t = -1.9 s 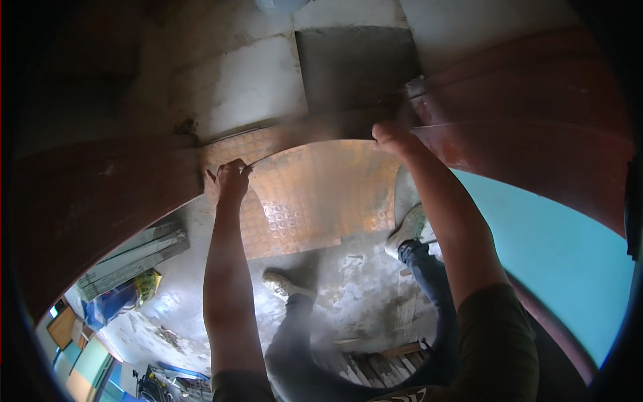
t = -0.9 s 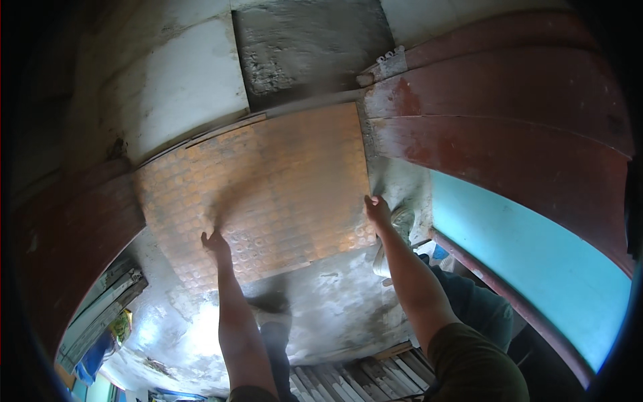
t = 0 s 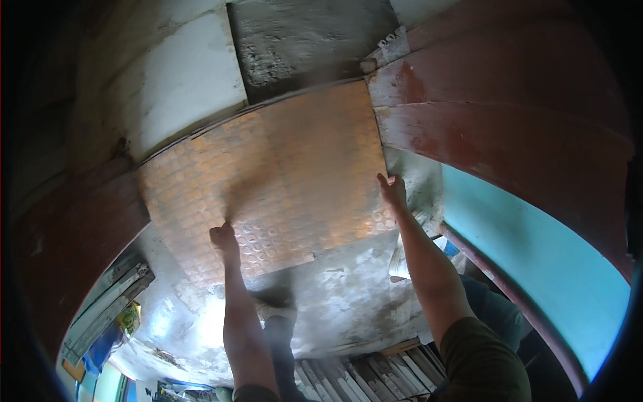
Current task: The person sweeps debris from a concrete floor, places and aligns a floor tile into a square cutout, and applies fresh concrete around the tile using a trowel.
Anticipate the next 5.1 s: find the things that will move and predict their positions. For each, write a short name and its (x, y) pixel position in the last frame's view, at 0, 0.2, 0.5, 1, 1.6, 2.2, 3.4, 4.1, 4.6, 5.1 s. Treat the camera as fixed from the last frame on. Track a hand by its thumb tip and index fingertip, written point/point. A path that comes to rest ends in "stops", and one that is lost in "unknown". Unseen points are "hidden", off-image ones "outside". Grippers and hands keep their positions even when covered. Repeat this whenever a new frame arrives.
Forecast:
orange patterned board: (273, 181) (275, 180) (273, 181) (325, 79) stops
left hand: (226, 226)/(224, 231) (227, 222)/(225, 230) (232, 224)/(228, 227) (244, 293)/(226, 289) outside/(234, 399) outside outside outside outside outside
right hand: (377, 176)/(387, 179) (379, 175)/(390, 179) (376, 174)/(390, 176) (410, 249)/(420, 243) (413, 393)/(398, 377) outside/(215, 393) outside outside outside outside

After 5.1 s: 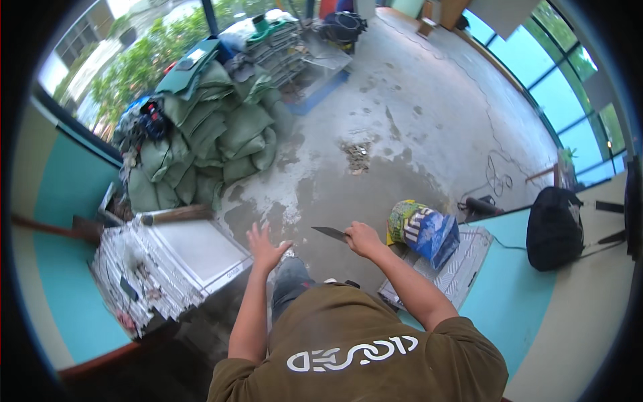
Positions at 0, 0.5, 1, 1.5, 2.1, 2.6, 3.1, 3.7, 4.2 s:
flat metal scraper: (331, 233) (405, 273) (398, 264) (454, 253) (456, 236) (443, 257) (461, 235) (486, 209) (467, 221)
blue Fuji plastic sack: (424, 231) (424, 231) (424, 231) (424, 231) (426, 234) (425, 237) (430, 229) (452, 191) (433, 214)
left hand: (283, 245)/(265, 230) (239, 218)/(235, 223) (376, 83)/(374, 82) (360, 168)/(346, 161) (434, 220)/(430, 217) (448, 220)/(448, 211) (444, 191)/(438, 190) (465, 157)/(459, 151) (444, 182)/(440, 178)
right hand: (345, 239)/(347, 238) (402, 283)/(403, 288) (394, 267)/(393, 272) (444, 257)/(440, 262) (449, 246)/(448, 249) (435, 259)/(435, 264) (455, 238)/(454, 246) (479, 209)/(477, 219) (463, 223)/(462, 231)

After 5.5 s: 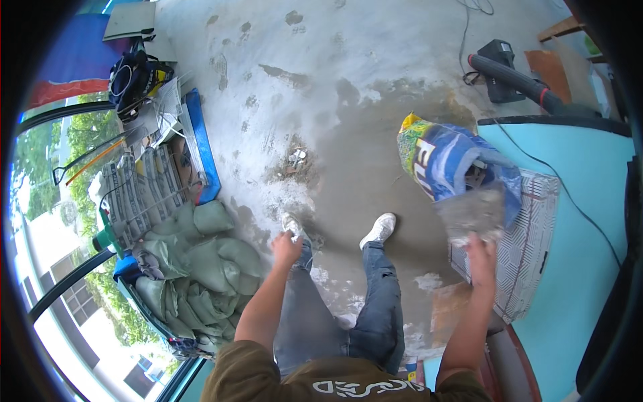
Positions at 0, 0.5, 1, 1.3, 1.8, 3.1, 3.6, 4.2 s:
flat metal scraper: (471, 215) (321, 123) (298, 155) (268, 166) (305, 145) (318, 180) (316, 188) (472, 223)
left hand: (302, 237)/(294, 235) (276, 217)/(272, 216) (268, 203)/(268, 201) (265, 206)/(264, 204) (274, 204)/(273, 202) (311, 181)/(310, 163) (306, 187)/(312, 169) (461, 221)/(492, 202)
right hand: (472, 232)/(472, 224) (328, 135)/(328, 130) (293, 163)/(290, 156) (270, 174)/(269, 170) (301, 157)/(297, 148) (320, 183)/(321, 185) (317, 189)/(315, 190) (465, 229)/(459, 222)

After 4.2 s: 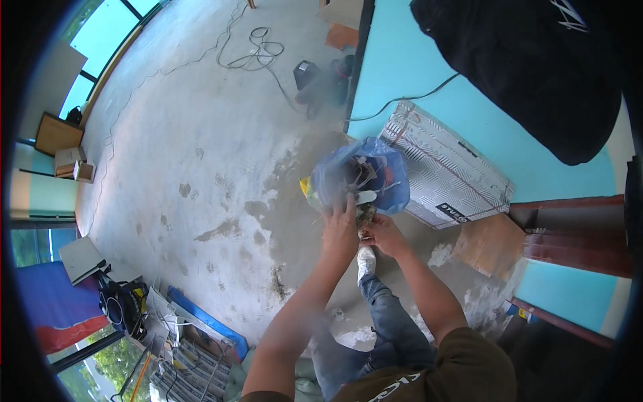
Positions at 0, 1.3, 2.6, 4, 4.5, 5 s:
flat metal scraper: (363, 213) (373, 183) (369, 178) (300, 286) (288, 319) (284, 277)
blue Fuji plastic sack: (357, 179) (357, 179) (360, 187) (337, 198) stops
left hand: (348, 224)/(347, 194) (283, 333)/(279, 331) (350, 225)/(338, 202) (293, 319)/(291, 319) (276, 335)/(273, 335) (283, 322)/(278, 323)
right hand: (361, 222)/(355, 223) (381, 185)/(385, 184) (378, 175)/(379, 178) (297, 296)/(301, 295) (290, 314)/(293, 314) (284, 276)/(288, 273)

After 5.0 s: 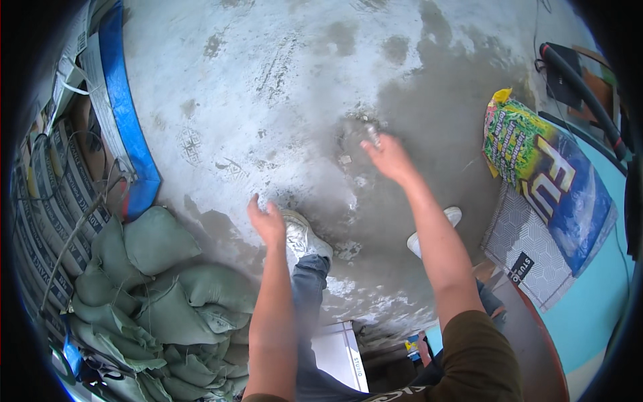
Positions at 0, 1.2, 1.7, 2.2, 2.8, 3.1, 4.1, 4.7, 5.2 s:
flat metal scraper: (362, 138) (325, 153) (264, 38) (319, 141) (463, 158) (380, 144) (403, 144) (394, 144) (334, 161)
left hand: (269, 203)/(255, 195) (286, 189)/(266, 177) (244, 172)/(228, 162) (255, 187)/(240, 179) (258, 181)/(244, 172) (278, 178)/(264, 168) (310, 165)/(298, 136) (328, 165)/(313, 134) (339, 172)/(318, 136)
right hand: (369, 141)/(374, 139) (339, 154)/(327, 140) (286, 50)/(281, 50) (322, 148)/(318, 141) (454, 172)/(460, 163) (374, 162)/(385, 147) (410, 143)/(405, 138) (396, 142)/(393, 143) (336, 165)/(332, 166)

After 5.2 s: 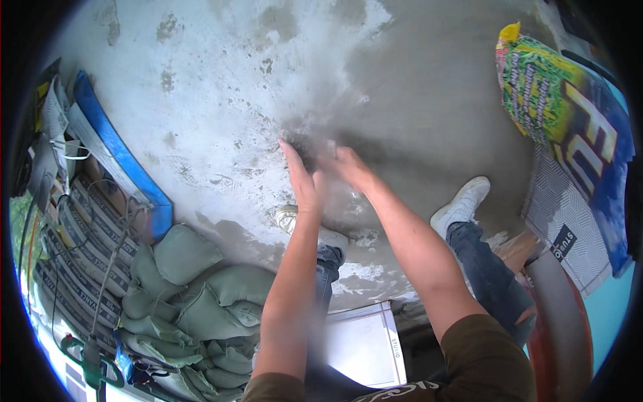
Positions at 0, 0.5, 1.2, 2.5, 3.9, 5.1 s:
flat metal scraper: (321, 154) (498, 282) hidden (619, 174) (330, 312) (203, 209)
blue Fuji plastic sack: (573, 126) (573, 126) (596, 156) (619, 182) hidden hidden
left hand: (320, 169)/(287, 138) outside unknown
right hand: (323, 159)/(323, 159) (515, 285)/(497, 271) unknown

